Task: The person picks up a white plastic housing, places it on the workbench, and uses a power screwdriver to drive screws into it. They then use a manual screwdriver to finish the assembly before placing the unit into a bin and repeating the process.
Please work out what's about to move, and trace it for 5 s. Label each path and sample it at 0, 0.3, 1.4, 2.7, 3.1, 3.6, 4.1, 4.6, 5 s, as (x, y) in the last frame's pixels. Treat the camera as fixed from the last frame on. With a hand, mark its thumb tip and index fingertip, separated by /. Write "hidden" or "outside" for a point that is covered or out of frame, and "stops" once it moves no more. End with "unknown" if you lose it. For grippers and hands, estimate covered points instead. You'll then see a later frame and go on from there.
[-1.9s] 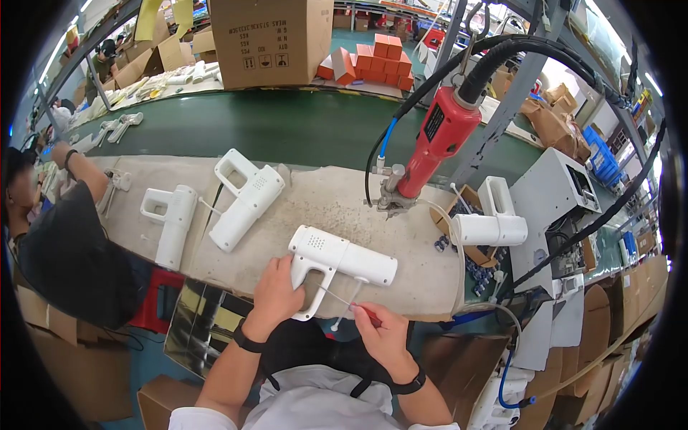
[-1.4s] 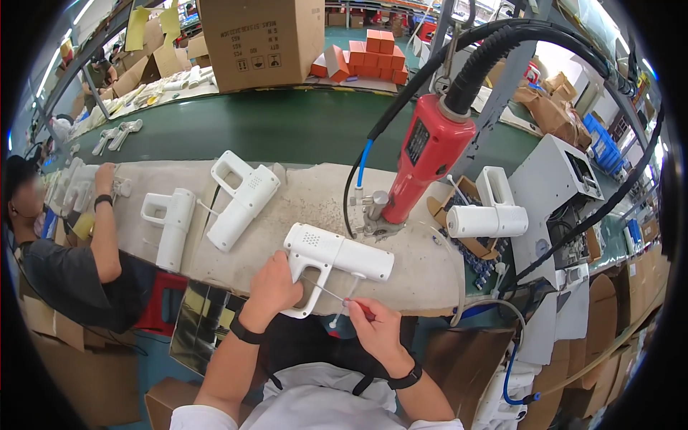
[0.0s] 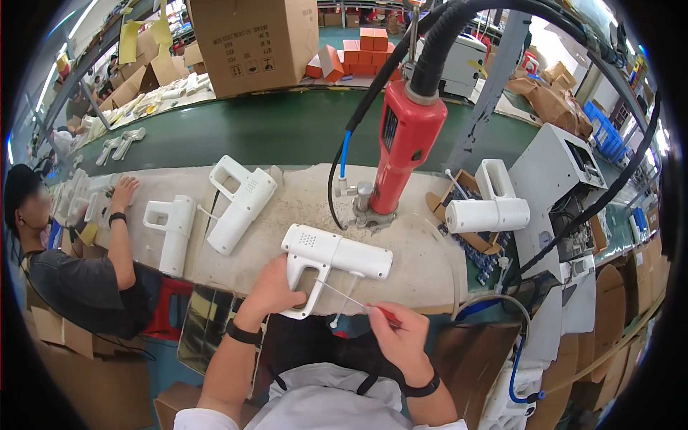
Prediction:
red power screwdriver: (402, 147) (402, 147) (439, 169) (404, 148) stops
small red-handled manual screwdriver: (374, 311) (431, 310) (373, 249) (411, 257) (332, 303) (326, 296) (325, 291) (325, 290) (344, 312)
left hand: (299, 290)/(287, 254) (297, 285)/(287, 257) (319, 288)/(300, 232) (291, 286)/(277, 248) (292, 286)/(279, 249) (294, 287)/(282, 250) (292, 293)/(279, 251) (291, 290)/(280, 255) (295, 291)/(284, 269)
right hand: (376, 310)/(376, 304) (426, 315)/(433, 306) (396, 163)/(425, 136) (401, 275)/(409, 256) (346, 315)/(339, 301) (337, 309)/(329, 297) (336, 300)/(326, 292) (334, 301)/(326, 294) (362, 323)/(353, 313)

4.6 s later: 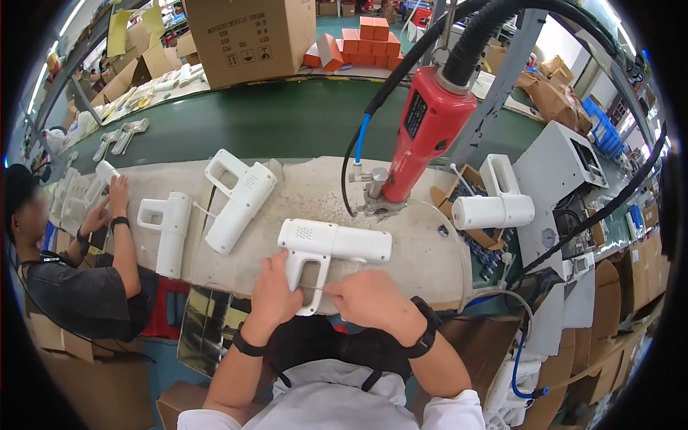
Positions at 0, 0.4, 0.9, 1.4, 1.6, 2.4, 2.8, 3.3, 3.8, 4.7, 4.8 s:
white plastic spray gun housing: (326, 248) (333, 252) (324, 244) (328, 246) (329, 245) (327, 245) (325, 239) (321, 237) (326, 232) stops
small red-handled manual screwdriver: (332, 290) (356, 315) (427, 260) (443, 241) stops
left hand: (295, 288)/(282, 253) (299, 289)/(286, 267) (297, 284)/(282, 264) (310, 282)/(282, 239) (317, 280)/(289, 230) (312, 288)/(280, 237) (293, 281)/(268, 237) (293, 275)/(277, 242) (306, 275)/(287, 245) stops
right hand: (341, 301)/(332, 293) (372, 324)/(362, 314) (422, 276)/(429, 261) (377, 150)/(424, 119) (379, 136)/(400, 122) (402, 234)/(435, 214) (320, 317)/(328, 302) (314, 312)/(325, 289) (307, 308)/(315, 284) (307, 301)/(314, 276) (307, 301)/(314, 276)

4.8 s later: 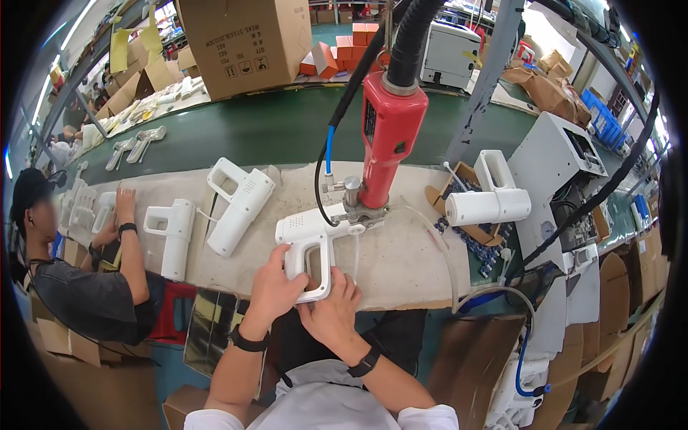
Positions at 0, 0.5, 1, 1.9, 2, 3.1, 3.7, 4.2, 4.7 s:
white plastic spray gun housing: (321, 233) (325, 236) (326, 237) (327, 241) (326, 240) (331, 237) (333, 242) stops
red power screwdriver: (387, 137) (387, 137) (387, 137) (387, 137) (387, 137) (387, 137) (367, 112) (350, 121) (363, 129)
left hand: (303, 276)/(286, 247) (306, 277)/(288, 249) (307, 277)/(288, 248) (305, 277)/(289, 254) (304, 277)/(289, 254) (322, 279)/(305, 241) (342, 271)/(317, 217) (344, 277)/(316, 228) (344, 276)/(320, 220)
right hand: (305, 300)/(311, 276) (310, 315)/(313, 297) (303, 308)/(314, 287) (303, 312)/(305, 297) (304, 313)/(305, 300) (389, 150)/(438, 119) (328, 129)/(349, 111) (322, 133)/(334, 129) (326, 138)/(333, 132)

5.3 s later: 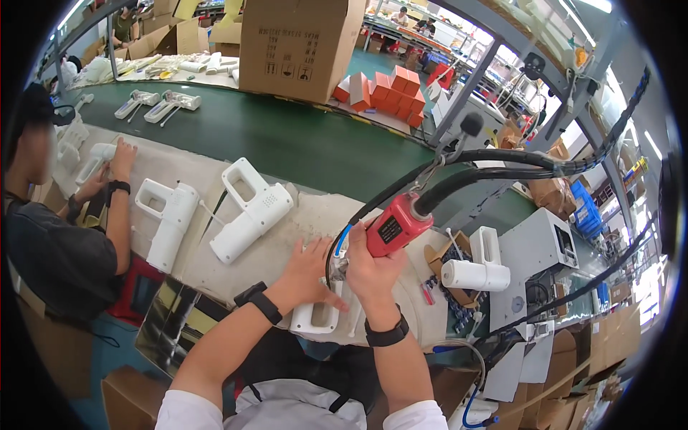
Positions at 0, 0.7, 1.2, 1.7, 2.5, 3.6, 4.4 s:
white plastic spray gun housing: (335, 277) (355, 289) (356, 286) (358, 284) (359, 283) (360, 250) (355, 246)
red power screwdriver: (391, 229) (411, 203) (386, 209) (401, 222) (397, 226) (418, 250) (381, 245)
left hand: (345, 313)/(336, 247) (343, 300)/(327, 266) (344, 296)/(329, 266) (344, 308)/(330, 252) (345, 307)/(328, 250) (343, 278)/(328, 236) (339, 270)/(328, 234)
right hand: (356, 225)/(364, 226) (378, 192)/(383, 195) (360, 199)/(367, 201) (358, 217)/(365, 219) (365, 226)/(370, 232) (391, 249)/(400, 247) (344, 253)/(351, 253)

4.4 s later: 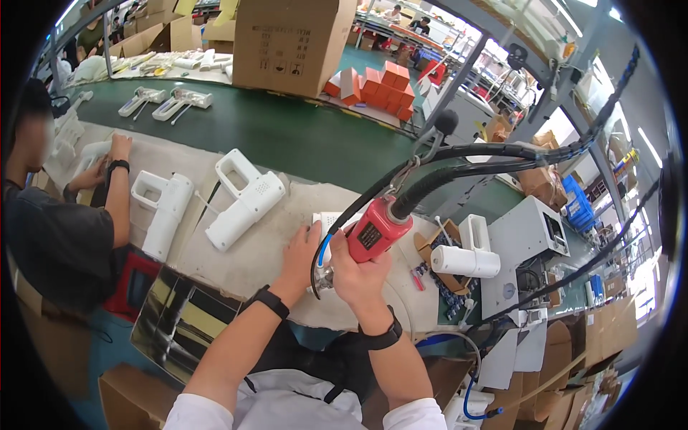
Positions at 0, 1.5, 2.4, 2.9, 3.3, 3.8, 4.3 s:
white plastic spray gun housing: (346, 233) outside hidden hidden hidden hidden hidden
white plastic spray gun housing: (246, 202) (221, 198) (289, 239) (306, 265) stops
red power screwdriver: (372, 233) (295, 174) (295, 174) (439, 210) (461, 215) (447, 219) (411, 211)
left hand: (331, 257)/(320, 222) (213, 242)/(215, 210) (301, 285)/(316, 253) (347, 281)/(333, 265) (347, 282)/(340, 263) (343, 282)/(335, 261) (345, 283)/(333, 260)
right hand: (334, 233)/(342, 233) outside (395, 419)/(391, 392) (419, 206)/(443, 190) (434, 197)/(435, 198) (421, 197)/(424, 195) (390, 199)/(390, 203)

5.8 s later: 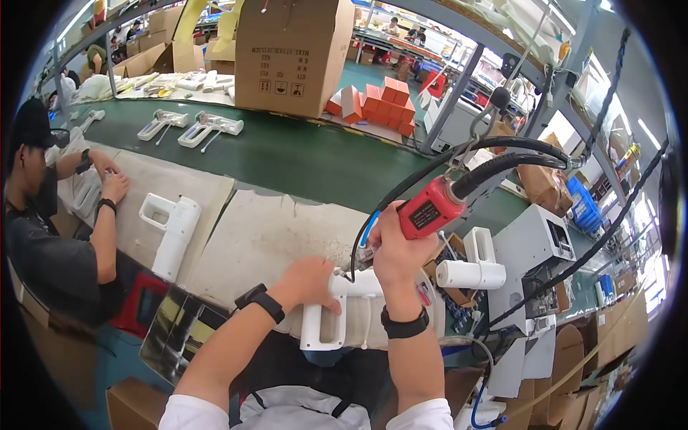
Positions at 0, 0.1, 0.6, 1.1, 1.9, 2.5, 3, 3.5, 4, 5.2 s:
white plastic spray gun housing: (339, 291) (337, 290) (343, 282) (346, 279) (358, 290) (361, 280) (361, 283) (364, 279) (364, 265) (364, 257)
red power screwdriver: (424, 212) (419, 210) (427, 215) (396, 230) (407, 203) (441, 223) (381, 230) (414, 234) (476, 248) (427, 259)
left hand: (339, 313)/(325, 272) (339, 312)/(324, 269) (342, 303)/(332, 267) (344, 294)/(331, 259) (341, 307)/(324, 269) (345, 300)/(325, 259) (350, 309)/(327, 258) (349, 307)/(325, 256) (344, 293)/(320, 248) (347, 285)/(325, 244)
right hand: (388, 205)/(388, 208) (382, 202)/(382, 206) (390, 204)/(391, 208) (365, 228)/(369, 233) (370, 195)/(369, 199) (389, 211)/(392, 212) (346, 228)/(349, 229) (382, 229)/(383, 231) (443, 236)/(450, 232) (379, 256)/(381, 256)

